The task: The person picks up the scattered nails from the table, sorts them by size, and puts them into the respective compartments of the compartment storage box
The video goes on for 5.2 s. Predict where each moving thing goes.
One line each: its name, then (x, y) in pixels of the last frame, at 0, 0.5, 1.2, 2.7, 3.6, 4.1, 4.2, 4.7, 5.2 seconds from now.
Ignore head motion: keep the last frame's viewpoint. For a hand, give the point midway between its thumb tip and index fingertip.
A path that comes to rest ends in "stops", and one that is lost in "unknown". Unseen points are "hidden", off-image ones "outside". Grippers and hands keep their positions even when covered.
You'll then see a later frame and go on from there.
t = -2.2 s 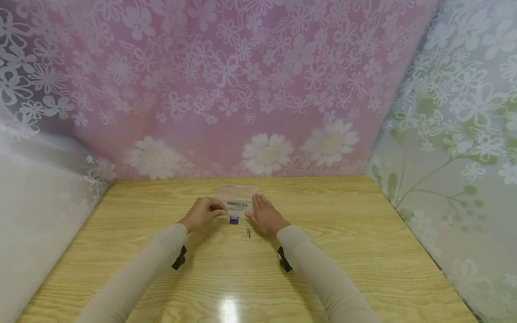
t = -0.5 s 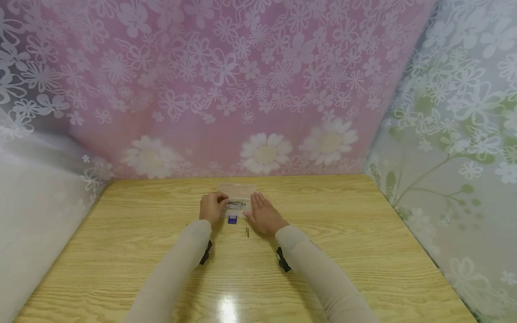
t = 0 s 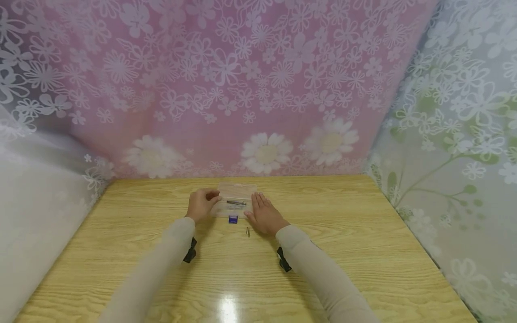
short metal nail: hidden (189, 227) (189, 227) (199, 216) (224, 209) (224, 209) (224, 209) hidden hidden
left hand: (226, 195) (204, 209) (194, 224) (205, 214) (226, 207) (226, 207) (226, 207) (231, 208) (247, 228)

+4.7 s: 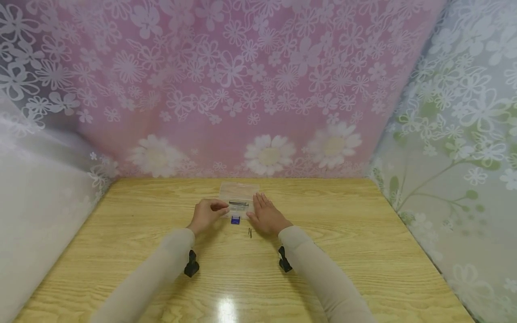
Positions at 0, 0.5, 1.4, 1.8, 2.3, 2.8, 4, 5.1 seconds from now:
short metal nail: (249, 232) (249, 232) (248, 233) (246, 237) (242, 236) (230, 212) (229, 208) hidden
left hand: (234, 208) (250, 228) (253, 233) (250, 234) (246, 233) (233, 211) (231, 206) (256, 237)

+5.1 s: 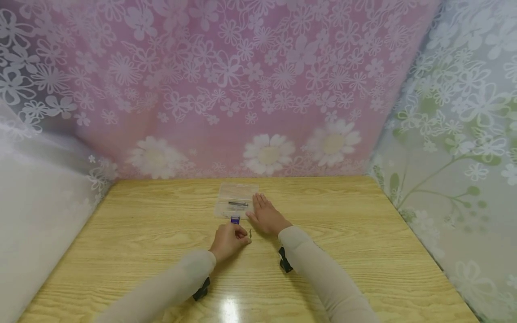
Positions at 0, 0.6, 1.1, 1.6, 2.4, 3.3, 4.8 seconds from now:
short metal nail: (250, 234) (250, 233) (248, 232) (247, 232) (226, 217) stops
left hand: (255, 237) (255, 235) (253, 234) (251, 233) (230, 219) (227, 211) (255, 235)

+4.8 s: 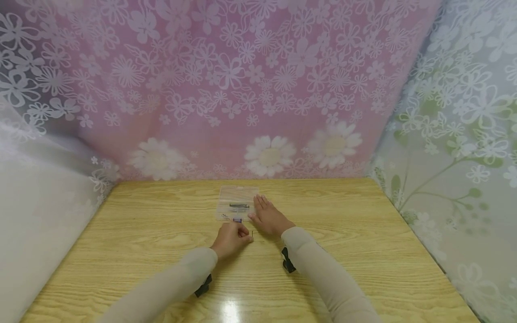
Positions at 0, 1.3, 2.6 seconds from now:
thin metal nail: (252, 234) (252, 236) (228, 214)
left hand: (256, 236) (255, 235) (231, 211)

